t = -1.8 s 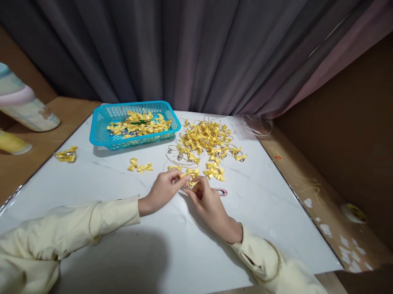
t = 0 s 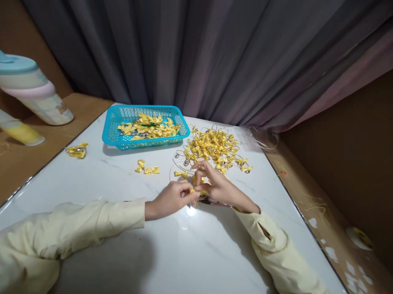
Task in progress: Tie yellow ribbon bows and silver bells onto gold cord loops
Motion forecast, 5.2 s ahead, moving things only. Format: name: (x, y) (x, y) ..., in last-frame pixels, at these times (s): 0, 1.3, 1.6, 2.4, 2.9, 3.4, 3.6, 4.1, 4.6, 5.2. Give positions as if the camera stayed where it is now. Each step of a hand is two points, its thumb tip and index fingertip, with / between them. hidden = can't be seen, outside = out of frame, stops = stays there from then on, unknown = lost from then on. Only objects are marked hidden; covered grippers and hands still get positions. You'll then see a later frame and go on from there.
yellow ribbon bow with bell and cord loop: (198, 193) (198, 192) (196, 192) (197, 199) (199, 198) (199, 200) (200, 200) (199, 195) (195, 210) (196, 209)
needle with thin thread: (195, 188) (193, 187) (193, 187) (234, 147) (228, 143) (235, 143) (234, 143) (231, 144) (223, 145) hidden
left hand: (199, 194)/(194, 204) (196, 193)/(192, 202) (196, 193)/(192, 202) (198, 201)/(191, 210) (200, 201)/(193, 210) (200, 203)/(193, 213) (201, 203)/(195, 212) (201, 189)/(192, 199) (204, 200)/(203, 203) (203, 201)/(205, 209)
right hand: (197, 187)/(192, 171) (193, 186)/(194, 167) (194, 188)/(194, 166) (235, 148)/(251, 134) (229, 147)/(231, 142) (233, 151)/(240, 143) (232, 149)/(238, 144) (233, 150)/(233, 145) (226, 147)/(229, 144) (219, 163)/(223, 165)

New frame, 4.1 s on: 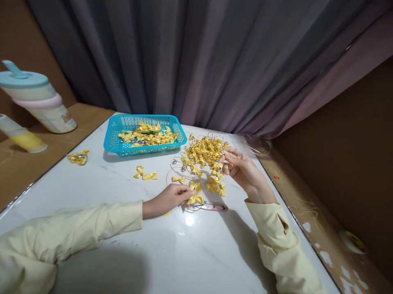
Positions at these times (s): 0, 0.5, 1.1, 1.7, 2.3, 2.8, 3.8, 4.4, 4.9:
pink thread snips: (212, 207) (212, 207) (212, 207) (213, 200) (204, 195) (199, 193) (197, 194) (197, 195) (203, 191)
yellow ribbon bow with bell and cord loop: (195, 198) (192, 213) (192, 212) (188, 193) (187, 187) stops
left hand: (197, 193)/(189, 203) (200, 203)/(199, 207) (198, 204)/(201, 211) (192, 181)/(200, 186) (192, 179)/(198, 180) (192, 179)/(200, 182) (192, 180)/(198, 185) (192, 180)/(196, 189) (189, 176)/(197, 182)
right hand: (224, 155)/(225, 150) (219, 152)/(222, 150) (214, 167)/(217, 170) (222, 204)/(218, 204) (202, 197)/(210, 201) (196, 194)/(200, 202) (194, 196)/(200, 206) (195, 196)/(202, 207) (204, 194)/(209, 202)

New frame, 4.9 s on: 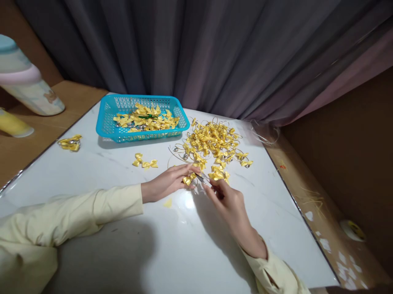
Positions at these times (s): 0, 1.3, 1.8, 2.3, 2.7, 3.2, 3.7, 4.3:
pink thread snips: (208, 182) (233, 200) stops
yellow ribbon bow with bell and cord loop: (189, 178) (190, 177) (190, 177) (190, 168) (190, 161) (190, 150) (194, 148) (196, 141)
right hand: (208, 185)/(213, 193) (153, 215)/(163, 198) (166, 213)/(164, 202) (172, 200)/(170, 192) (192, 175)/(191, 178) (187, 155)/(191, 153) (198, 152)/(194, 148) (203, 142)/(197, 137)

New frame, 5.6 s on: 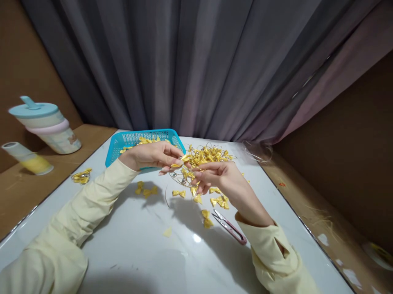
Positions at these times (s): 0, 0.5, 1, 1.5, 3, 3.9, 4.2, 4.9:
yellow ribbon bow with bell and cord loop: (181, 163) (190, 171) (197, 173) (198, 162) (200, 161) hidden hidden hidden
left hand: (184, 166)/(187, 169) (188, 178)/(188, 179) (198, 186)/(196, 183) (202, 170)/(198, 171) (197, 170)/(197, 159) (192, 221)/(173, 223) (194, 249)/(179, 242) (191, 205)/(192, 201)
right hand: (193, 173)/(191, 175) (203, 176)/(201, 157) (207, 173)/(209, 158) (204, 162)/(202, 155) (210, 162)/(210, 168) (208, 195)/(203, 194) (199, 203)/(192, 197) (203, 197)/(203, 198)

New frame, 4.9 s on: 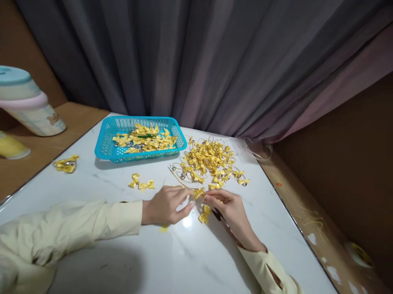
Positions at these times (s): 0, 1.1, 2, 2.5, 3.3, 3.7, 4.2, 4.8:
needle with thin thread: hidden (198, 215) (173, 249) (177, 239) (174, 223) (175, 222) (176, 225) (179, 231)
left hand: (192, 204)/(193, 200) (197, 214)/(180, 217) (175, 274)/(179, 240) (180, 245)/(169, 246) (178, 219)/(166, 228) (176, 224)/(170, 229) (176, 228)/(177, 231) (179, 239)/(177, 236)
right hand: (205, 196)/(204, 196) (216, 216)/(203, 217) (175, 254)/(172, 255) (183, 238)/(185, 243) (179, 229)/(175, 223) (182, 229)/(180, 232) (183, 231)/(182, 241) (178, 229)/(183, 240)

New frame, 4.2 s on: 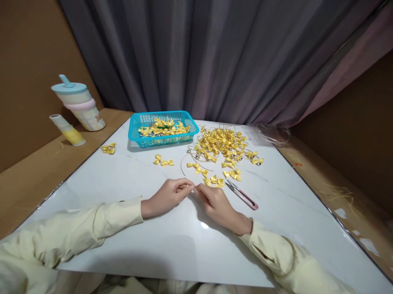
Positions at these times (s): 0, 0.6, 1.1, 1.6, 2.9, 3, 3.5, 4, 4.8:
left hand: (195, 187)/(196, 193) (198, 195)/(196, 197) (196, 189)/(194, 192) (196, 188)/(194, 193) (194, 186)/(192, 190) (194, 185)/(192, 189) (194, 184)/(192, 189) (195, 182)/(190, 188) (195, 182)/(186, 189)
right hand: (201, 194)/(200, 200) (197, 189)/(201, 199) (197, 186)/(196, 192) (194, 191)/(192, 196) (192, 190)/(195, 200) (192, 190)/(194, 199) (195, 190)/(191, 190) (196, 188)/(190, 190) (200, 188)/(191, 182)

